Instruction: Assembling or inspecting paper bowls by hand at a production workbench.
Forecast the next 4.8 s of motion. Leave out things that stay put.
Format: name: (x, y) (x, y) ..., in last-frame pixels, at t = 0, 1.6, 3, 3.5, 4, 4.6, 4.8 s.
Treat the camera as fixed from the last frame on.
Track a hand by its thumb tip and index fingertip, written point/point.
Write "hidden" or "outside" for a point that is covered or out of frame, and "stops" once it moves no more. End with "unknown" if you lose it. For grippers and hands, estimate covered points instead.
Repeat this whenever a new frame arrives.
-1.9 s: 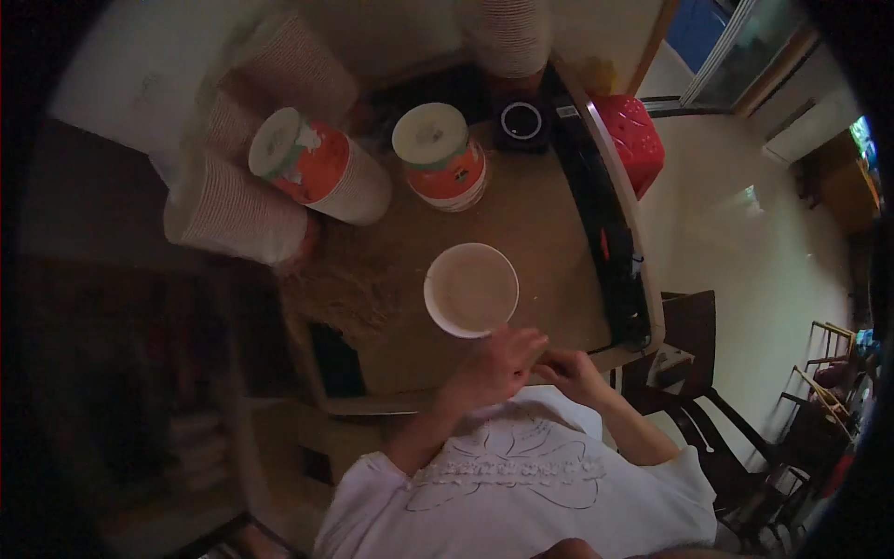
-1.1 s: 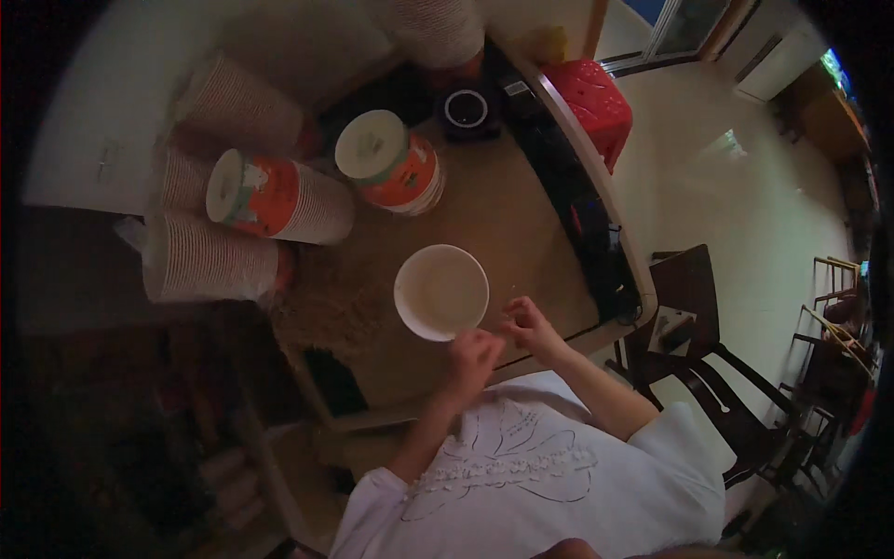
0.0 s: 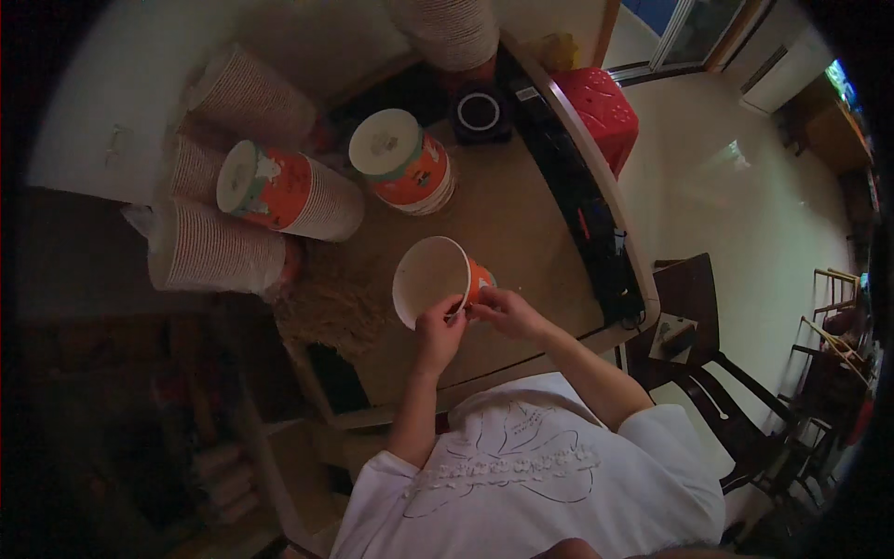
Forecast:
orange and white paper bowl: (440, 282) (428, 311) stops
piece of brown twine: (465, 309) (504, 294) (515, 301) stops
left hand: (463, 312)/(463, 299) (498, 293)/(495, 292) (509, 296)/(507, 301) (516, 303)/(516, 313) (514, 312)/(510, 309) stops
right hand: (474, 311)/(469, 307) (514, 301)/(513, 293) (519, 311)/(518, 307) (520, 314)/(521, 311) (521, 300)/(522, 298) (523, 311)/(521, 304) (523, 309)/(523, 306)

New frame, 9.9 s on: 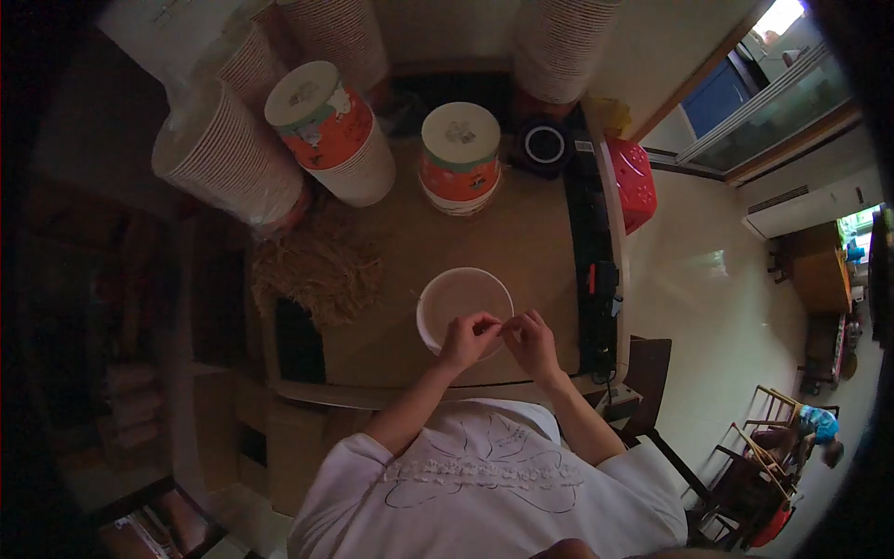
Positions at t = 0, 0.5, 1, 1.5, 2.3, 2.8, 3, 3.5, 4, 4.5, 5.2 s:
left hand: (497, 326)/(497, 322) (494, 326)/(496, 325) (492, 323)/(492, 325) (494, 323)/(492, 324) (496, 325)/(495, 323) (490, 316)/(489, 317) (490, 316)/(494, 318) (496, 319)/(493, 321) (504, 338)/(497, 340) (501, 348)/(496, 348) (507, 361)/(499, 358)

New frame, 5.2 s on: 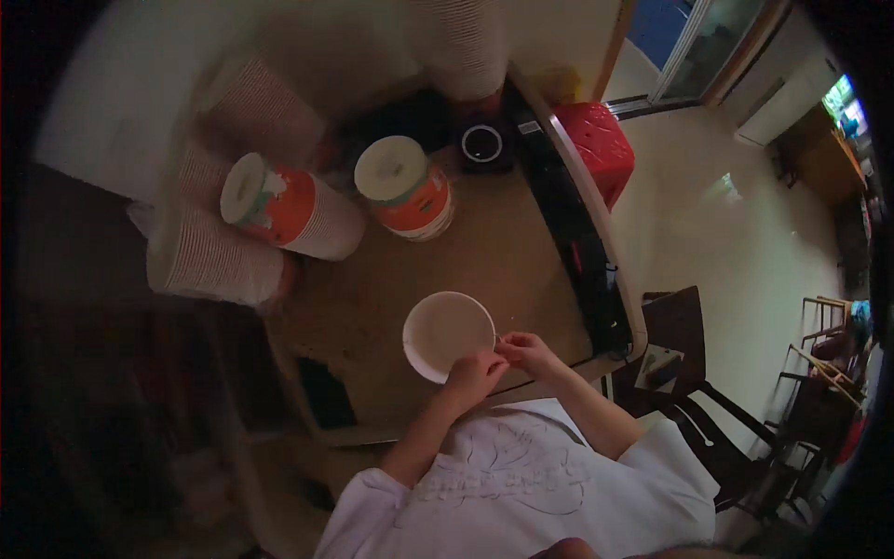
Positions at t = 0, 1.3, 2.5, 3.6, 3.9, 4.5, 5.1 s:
orange and white paper bowl: (448, 335) (448, 335) (448, 335) (448, 335) (474, 367) (460, 379) (447, 372)
left hand: (506, 367)/(500, 365) (496, 342)/(495, 335) (493, 345)/(491, 338) (495, 347)/(496, 331) (494, 355)/(486, 333) (463, 373)/(457, 358) (473, 376)/(472, 366)
right hand: (503, 343)/(500, 347) (509, 342)/(513, 344) (511, 351)/(515, 351) (517, 348)/(521, 349) (519, 342)/(522, 342) (518, 325)/(520, 329) (513, 325)/(513, 323)

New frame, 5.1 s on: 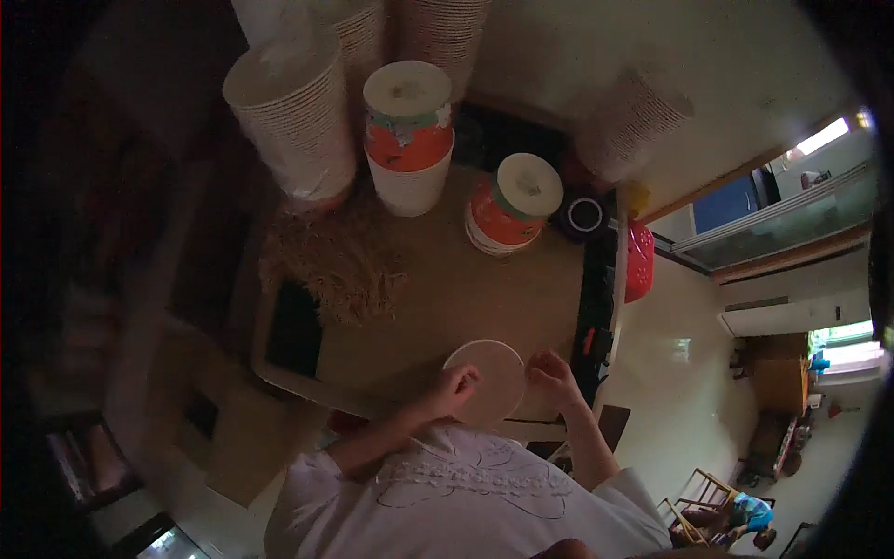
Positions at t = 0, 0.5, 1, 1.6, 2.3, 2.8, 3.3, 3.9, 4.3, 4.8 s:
orange and white paper bowl: (486, 382) (479, 360) (478, 359) (531, 276) (576, 270) (558, 286) (556, 192) (556, 180) (540, 192) (547, 199)
piece of brown twine: (525, 368) (520, 348) (527, 358) hidden hidden hidden hidden hidden hidden hidden
left hand: (471, 391)/(473, 382) (444, 344)/(443, 331) (450, 363)/(443, 360) (466, 320)/(459, 316) (498, 269)/(512, 266) (492, 249)/(510, 255) (501, 209)/(516, 209) (499, 190)/(493, 177) (488, 206)/(492, 200) (487, 209)/(491, 208)
right hand: (532, 366)/(532, 365) (522, 351)/(524, 348) (532, 356)/(529, 358) (595, 313)/(577, 301) (602, 296)/(591, 275) (594, 300)/(584, 281) (582, 230)/(574, 213) (578, 219)/(568, 209) (562, 226)/(555, 218) (560, 227)/(553, 222)

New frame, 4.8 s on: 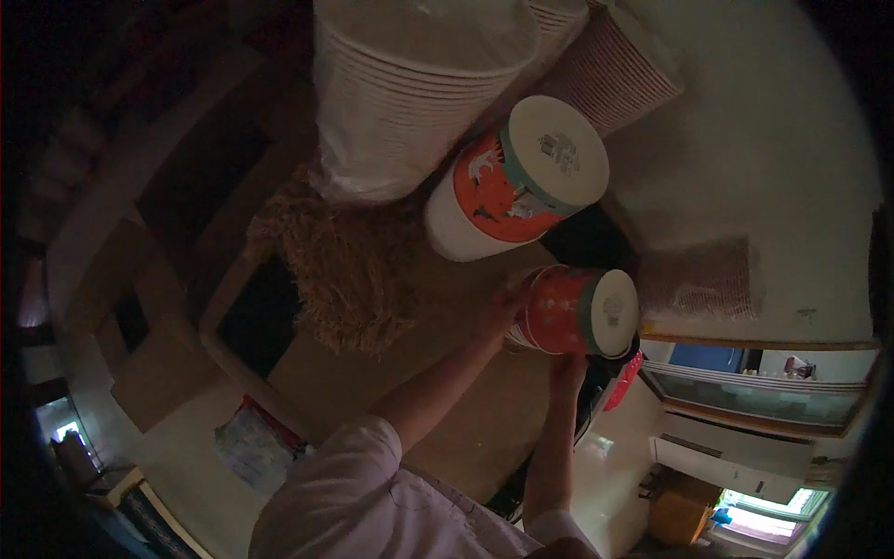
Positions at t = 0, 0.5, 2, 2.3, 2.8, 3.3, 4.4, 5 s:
left hand: (522, 293)/(523, 290) (522, 295)/(518, 302) (514, 302)/(513, 304) (514, 304)/(508, 298) (499, 288)/(502, 285) (508, 297)/(504, 295) (412, 365)/(419, 337) (415, 369)/(415, 342)
right hand: (576, 339)/(572, 330) (565, 342)/(567, 336) (532, 368)/(527, 367) (531, 363)/(528, 362) (596, 363)/(604, 355) (567, 334)/(578, 336) (486, 388)/(488, 383) (520, 380)/(521, 375)

